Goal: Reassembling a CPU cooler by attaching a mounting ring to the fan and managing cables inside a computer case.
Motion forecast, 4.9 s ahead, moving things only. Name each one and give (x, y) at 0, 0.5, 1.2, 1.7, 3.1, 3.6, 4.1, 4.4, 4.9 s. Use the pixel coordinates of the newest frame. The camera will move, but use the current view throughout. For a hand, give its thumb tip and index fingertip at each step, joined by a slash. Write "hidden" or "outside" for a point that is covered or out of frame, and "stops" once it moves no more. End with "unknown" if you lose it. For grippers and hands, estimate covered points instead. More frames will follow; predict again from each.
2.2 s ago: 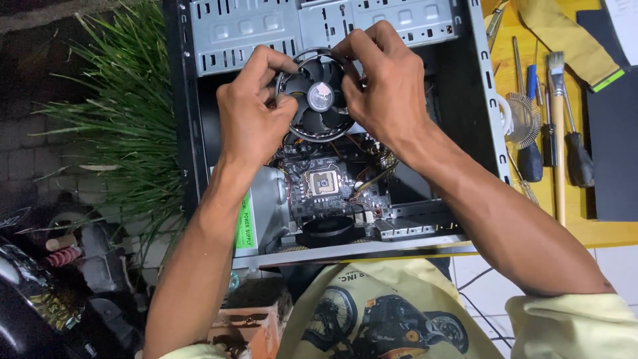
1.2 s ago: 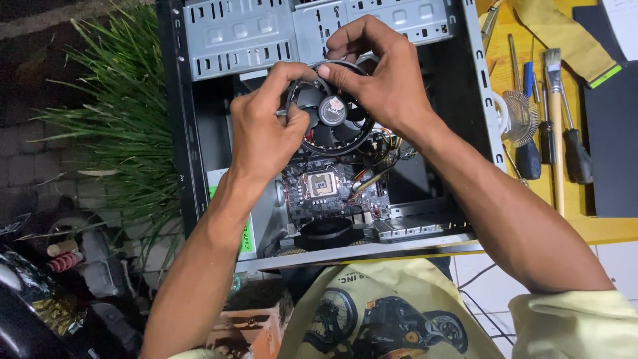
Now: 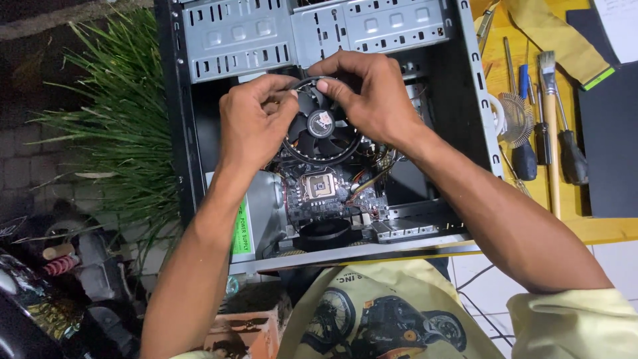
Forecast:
black CPU cooler fan: (321, 122) (323, 128) (306, 107) (302, 106) (300, 105) (289, 111) (284, 120) (284, 126) (287, 137)
left hand: (292, 94)/(298, 87) (294, 104)/(304, 86) (274, 87)/(281, 86) (269, 87)/(261, 107) (312, 119)/(320, 120) (311, 126)/(331, 127) (305, 127)/(336, 133) (298, 114)/(332, 105) (307, 111)/(335, 117)
right hand: (316, 85)/(312, 73) (312, 94)/(308, 81) (342, 56)/(343, 49) (541, 31)/(544, 28) (515, 137)/(513, 113) (511, 141)/(516, 114) (506, 132)/(519, 126) (494, 139)/(513, 121) (520, 131)/(518, 117)

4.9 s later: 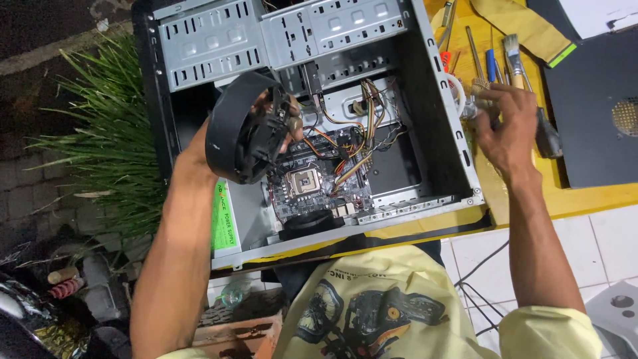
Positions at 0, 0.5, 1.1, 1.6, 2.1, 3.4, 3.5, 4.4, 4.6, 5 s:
black CPU cooler fan: (250, 128) (257, 133) (278, 152) (302, 151) (310, 148) (290, 99) (275, 86) (238, 64) stops
left hand: (264, 100)/(295, 106) (271, 112)/(301, 114) (300, 143)/(313, 129) (291, 117)/(308, 112) (286, 119)/(300, 102) (265, 126)/(289, 72) (235, 109)/(275, 71) (165, 74)/(241, 50) (162, 76)/(232, 44) (168, 72)/(250, 56)
right hand: (484, 110)/(481, 97) (522, 128)/(512, 119) (318, 150)/(329, 140) (344, 135)/(344, 115) (344, 146)/(345, 117) (368, 135)/(367, 108) (366, 137)/(363, 113) (356, 142)/(357, 118) stops

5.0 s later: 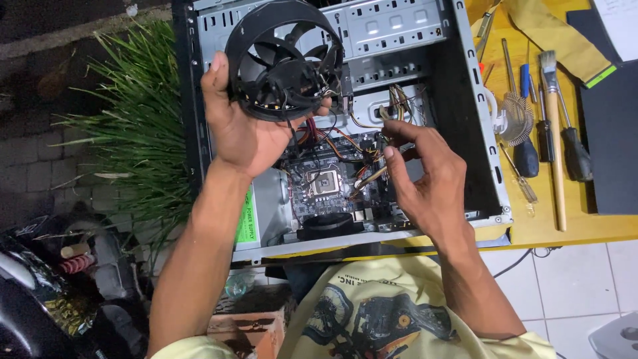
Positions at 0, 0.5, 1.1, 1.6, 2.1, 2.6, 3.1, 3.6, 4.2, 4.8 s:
black CPU cooler fan: (284, 62) (282, 60) (289, 62) (273, 86) (326, 77) (334, 76) (326, 72) (361, 104) (373, 117) (379, 119)
white plastic ring: (488, 108) (488, 108) (488, 108) (488, 108) (505, 107) (564, 97) (529, 112) (465, 107) (401, 120) (397, 122)
left hand: (214, 63)/(293, 53) (221, 61)/(294, 42) (246, 59)/(301, 23) (236, 88)/(283, 61) (292, 68)/(331, 51) (294, 68)/(339, 57) (276, 62)/(341, 66) (381, 158)/(342, 59) (394, 159)/(359, 74) (393, 162)/(352, 75)
right hand: (387, 148)/(389, 125) (385, 150)/(386, 127) (370, 173)/(361, 155) (576, 105)/(581, 85) (517, 112)/(515, 108) (576, 100)/(556, 98) (547, 144)/(544, 106) (481, 155)/(474, 112) (423, 161)/(427, 127) (421, 150)/(410, 136)

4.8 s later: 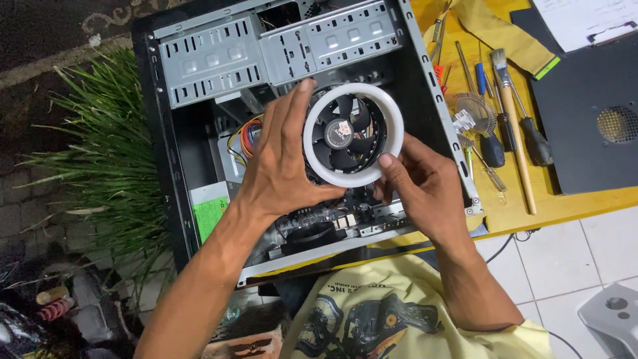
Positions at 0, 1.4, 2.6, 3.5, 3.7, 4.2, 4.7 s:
black CPU cooler fan: (339, 133) (351, 146) (357, 137) (361, 139) stops
white plastic ring: (353, 135) (360, 150) (358, 137) (362, 142) (362, 143) (368, 153) (362, 157)
left hand: (360, 171)/(303, 95) (382, 195)/(332, 112) (372, 182)/(327, 99) (330, 150)/(324, 105) (330, 150)/(324, 106) (334, 155)/(331, 117) (340, 164)/(335, 112)
right hand: (381, 158)/(370, 145) (345, 206)/(396, 104) (385, 161)/(393, 103) (385, 158)/(399, 105) (384, 160)/(398, 107) (390, 156)/(407, 113) (386, 161)/(404, 131)

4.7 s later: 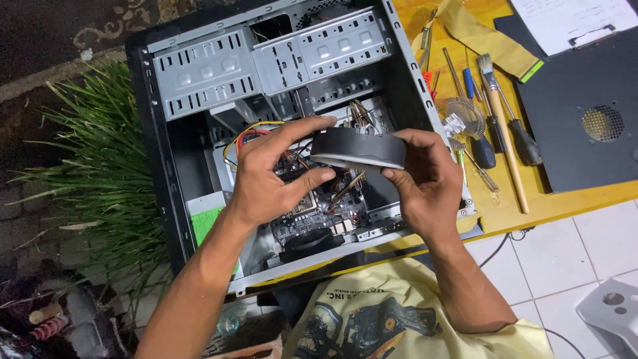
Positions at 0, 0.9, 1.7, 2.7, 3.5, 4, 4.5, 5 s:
black CPU cooler fan: (359, 148) (342, 153) (337, 150) (344, 127) (351, 124) (359, 136) (351, 148) (345, 161)
white plastic ring: (357, 163) (348, 168) (337, 156) (344, 124) (351, 122) (360, 134) (351, 147) (345, 167)
left hand: (335, 171)/(329, 120) (331, 160)/(323, 130) (305, 134)/(308, 119) (314, 143)/(298, 96) (334, 156)/(307, 102) (341, 172)/(315, 103) (328, 174)/(319, 105) (322, 147)/(331, 125)
right hand: (381, 166)/(397, 136) (361, 179)/(372, 131) (365, 156)/(371, 115) (378, 144)/(381, 114) (367, 160)/(381, 124) (396, 135)/(391, 121) (393, 132)/(380, 115) (368, 157)/(370, 130)

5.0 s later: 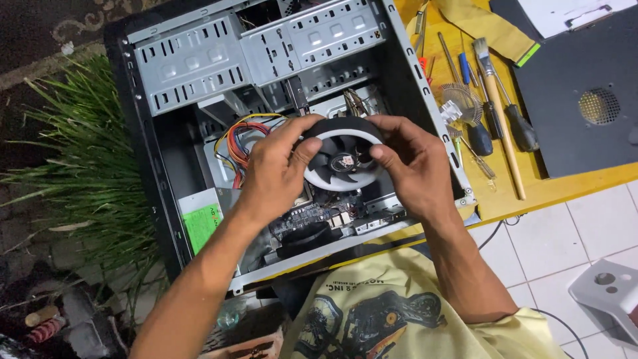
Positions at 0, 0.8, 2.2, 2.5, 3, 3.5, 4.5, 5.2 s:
black CPU cooler fan: (342, 154) (297, 120) (307, 126) (306, 128) (308, 127) (304, 123) (312, 122) (319, 123)
white plastic ring: (342, 160) (294, 133) (307, 128) (306, 130) (308, 129) (305, 127) (313, 122) (319, 123)
left hand: (317, 139)/(326, 116) (283, 139)/(316, 104) (260, 101)/(311, 99) (263, 106)/(311, 107) (262, 103)/(314, 107) (261, 115)/(305, 97) (269, 109)/(311, 106) (262, 112)/(295, 95)
right hand: (366, 148)/(367, 120) (381, 128)/(367, 106) (361, 139)/(358, 133) (363, 137)/(361, 126) (365, 145)/(366, 134) (365, 174)/(366, 169) (325, 194)/(324, 184) (330, 174)/(327, 156)

